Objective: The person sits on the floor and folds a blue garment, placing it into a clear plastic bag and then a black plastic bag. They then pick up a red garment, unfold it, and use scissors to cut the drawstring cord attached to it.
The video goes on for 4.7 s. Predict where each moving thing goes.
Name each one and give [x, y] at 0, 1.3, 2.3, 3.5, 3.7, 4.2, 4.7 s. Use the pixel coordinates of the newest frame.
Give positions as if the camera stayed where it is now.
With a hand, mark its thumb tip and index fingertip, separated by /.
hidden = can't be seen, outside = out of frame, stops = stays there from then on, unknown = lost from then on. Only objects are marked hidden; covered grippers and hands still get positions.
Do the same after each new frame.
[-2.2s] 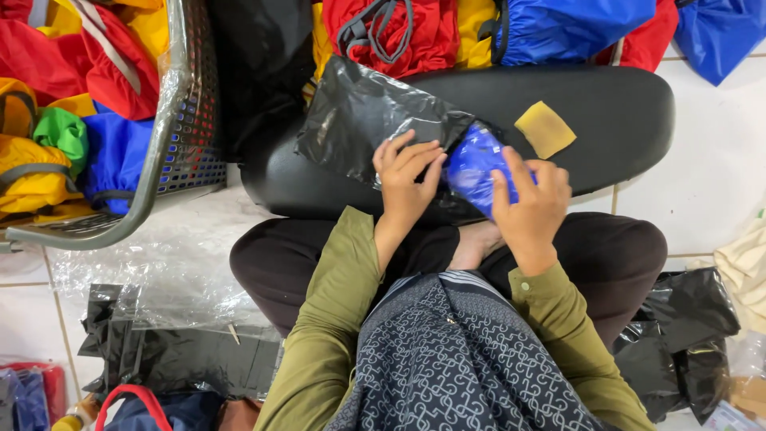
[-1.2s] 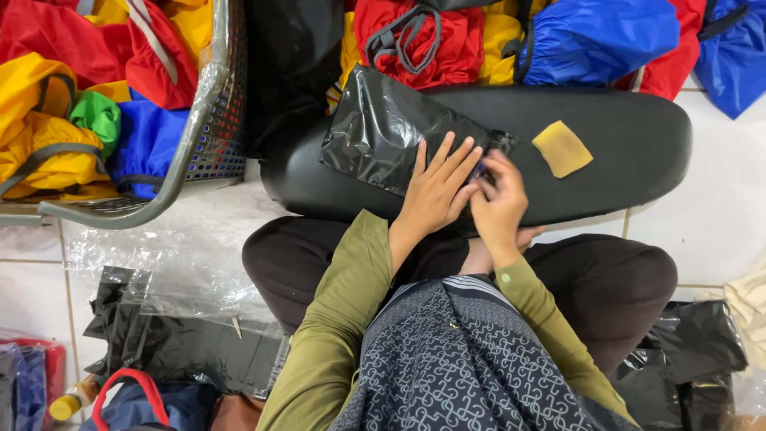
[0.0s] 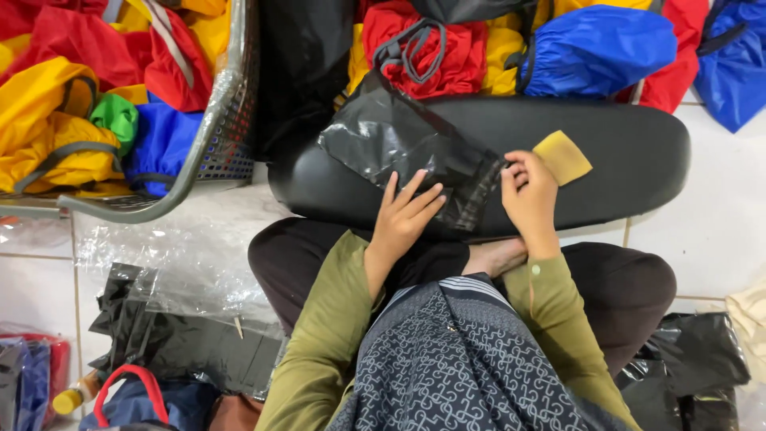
black plastic mailer bag: [409, 153] [438, 190] [438, 168] [433, 189] [428, 187] [425, 172] [433, 155]
left hand: [434, 206]/[447, 199] [391, 231]/[444, 209] [443, 225]/[456, 205] [425, 205]/[440, 200] [374, 192]/[438, 196] [348, 191]/[370, 181] [453, 197]/[436, 155]
right hand: [506, 171]/[507, 157] [470, 224]/[437, 220] [478, 196]/[501, 166] [468, 233]/[477, 230] [459, 200]/[455, 199] [461, 160]/[474, 156] [462, 160]/[505, 125]

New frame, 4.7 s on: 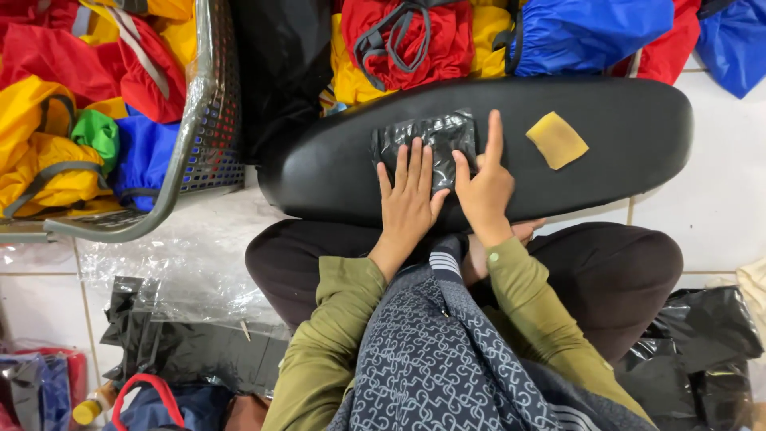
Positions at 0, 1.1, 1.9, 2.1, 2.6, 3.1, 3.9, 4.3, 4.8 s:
black plastic mailer bag: [426, 148] [420, 142] [461, 142] [443, 160] [436, 152] [434, 151] [579, 257] [710, 350] [707, 332]
left hand: [449, 190]/[430, 149] [439, 177]/[430, 139] [407, 230]/[363, 159] [452, 215]/[466, 149] [461, 187]/[466, 151] [461, 183]/[465, 147] [519, 358]/[534, 311] [503, 324]/[491, 318] [354, 233]/[352, 224]
right hand: [456, 152]/[498, 113] [435, 160]/[431, 126] [462, 189]/[436, 176] [444, 217]/[442, 197] [445, 162]/[452, 118] [443, 160]/[450, 117] [590, 279]/[616, 262] [715, 367]/[720, 378] [691, 281]/[751, 281]

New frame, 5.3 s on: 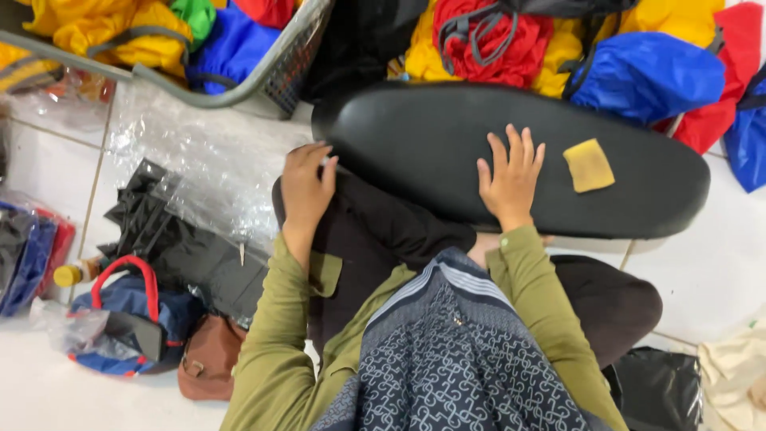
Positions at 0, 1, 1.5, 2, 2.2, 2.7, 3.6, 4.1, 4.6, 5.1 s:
red garment with gray trim: [492, 42] [492, 42] outside outside outside [494, 100] [505, 134] [526, 269] [490, 361] [484, 343]
black gathered garment: [563, 6] outside outside [427, 48] stops
left hand: [334, 157]/[330, 149] [456, 2]/outside [432, 41]/[418, 42] [525, 9]/[517, 11] outside [484, 156]/[484, 136] [531, 235]/[552, 221] [381, 210]/[412, 184] [418, 323]/[390, 332] [467, 306]/[475, 294]
right hand: [480, 158]/[490, 136] [483, 158]/[494, 131] [485, 160]/[497, 135] [487, 157]/[498, 132] [484, 159]/[496, 134] [483, 166]/[495, 140] [549, 203]/[581, 220] [695, 332]/[706, 319] [611, 423]/[601, 421] [730, 365]/[708, 353]

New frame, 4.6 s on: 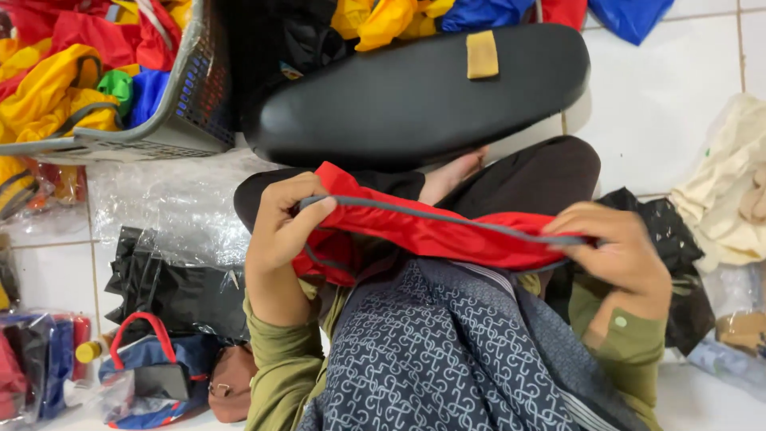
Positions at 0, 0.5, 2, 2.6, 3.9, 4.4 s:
red garment with gray trim: [431, 230] [435, 232] [413, 205] [449, 212] [449, 169] [475, 176]
black-handled scissors: hidden hidden hidden [611, 191] [541, 133] [585, 152]
black motorcycle seat: [419, 96] [419, 96] [419, 96] [419, 96] [417, 100] [425, 118]
left hand: [333, 199]/[319, 219] [400, 199]/[411, 195] [426, 202]/[463, 182] [340, 175]/[345, 192] [305, 149]/[330, 145] [298, 168]/[321, 171]
right hand: [554, 238]/[548, 242] [675, 173]/[654, 174] [458, 196]/[459, 131] [577, 206]/[577, 193] [542, 92]/[575, 105] [585, 111]/[621, 119]

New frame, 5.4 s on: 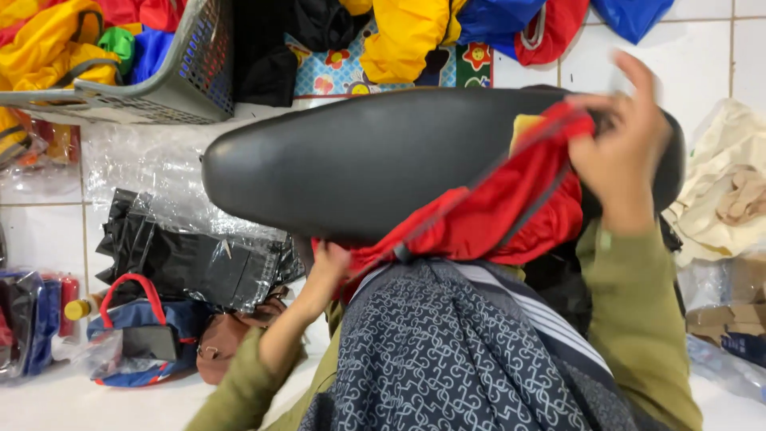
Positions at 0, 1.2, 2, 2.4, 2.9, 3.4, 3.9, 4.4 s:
red garment with gray trim: [497, 206] [451, 176] [442, 145] [459, 117] [501, 73] [451, 135] [453, 146] [457, 128]
black-handled scissors: [602, 120] [638, 170] hidden hidden [543, 10] [539, 19] [535, 29] [551, 9]
yellow garment with gray trim: [407, 38] [407, 38] [407, 38] [425, 68] [429, 87] stops
bunched yellow garment: hidden hidden outside outside outside [357, 25] outside outside
left hand: [350, 248]/[340, 233] [435, 252]/[462, 194] outside [411, 96]/[411, 87] outside [398, 45]/outside [498, 136]/[488, 11] [447, 34]/[436, 39]
right hand: [577, 116]/[609, 58] [623, 178]/[594, 179] [528, 43]/[490, 52] [528, 28]/[495, 35] [538, 11]/[516, 30] [504, 54]/[493, 64] [501, 41]/[502, 26] [508, 37]/[517, 33]

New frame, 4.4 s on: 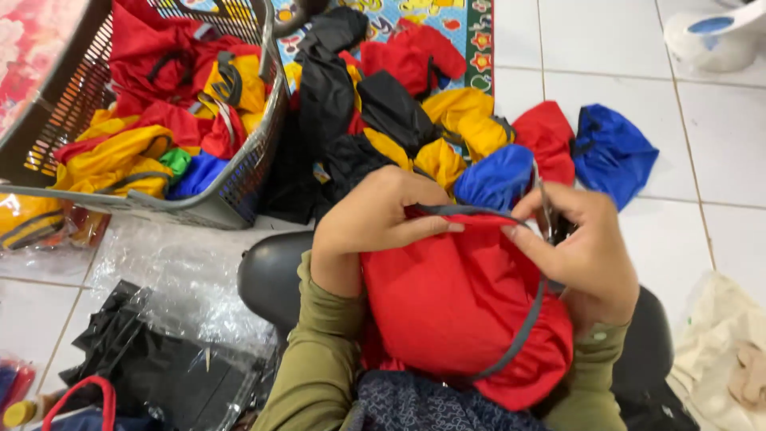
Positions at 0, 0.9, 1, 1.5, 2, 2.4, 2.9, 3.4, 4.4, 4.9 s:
red garment with gray trim: [464, 299] [444, 249] [443, 248] [435, 236] [424, 243] [425, 246] [432, 253] [432, 246] [451, 260] [460, 263]
black-handled scissors: [547, 213] [540, 174] [528, 167] [528, 182] [485, 181] [475, 217] [485, 196] [524, 193] [532, 187] [578, 207]
left hand: [460, 227]/[450, 224] [439, 179]/[413, 186] [441, 175]/[425, 180] [415, 158]/[401, 164] [425, 169]/[406, 172] [429, 166]/[420, 178] [456, 199]/[438, 188] [435, 180]/[431, 178] [464, 218]/[463, 212] [441, 216]/[443, 220]
right hand: [511, 226]/[519, 226] [551, 175]/[548, 158] [532, 166]/[527, 149] [509, 178]/[510, 156] [472, 211]/[466, 162] [501, 193]/[477, 203] [459, 222]/[465, 194] [507, 196]/[515, 202] [484, 220]/[506, 177] [549, 199]/[548, 211]

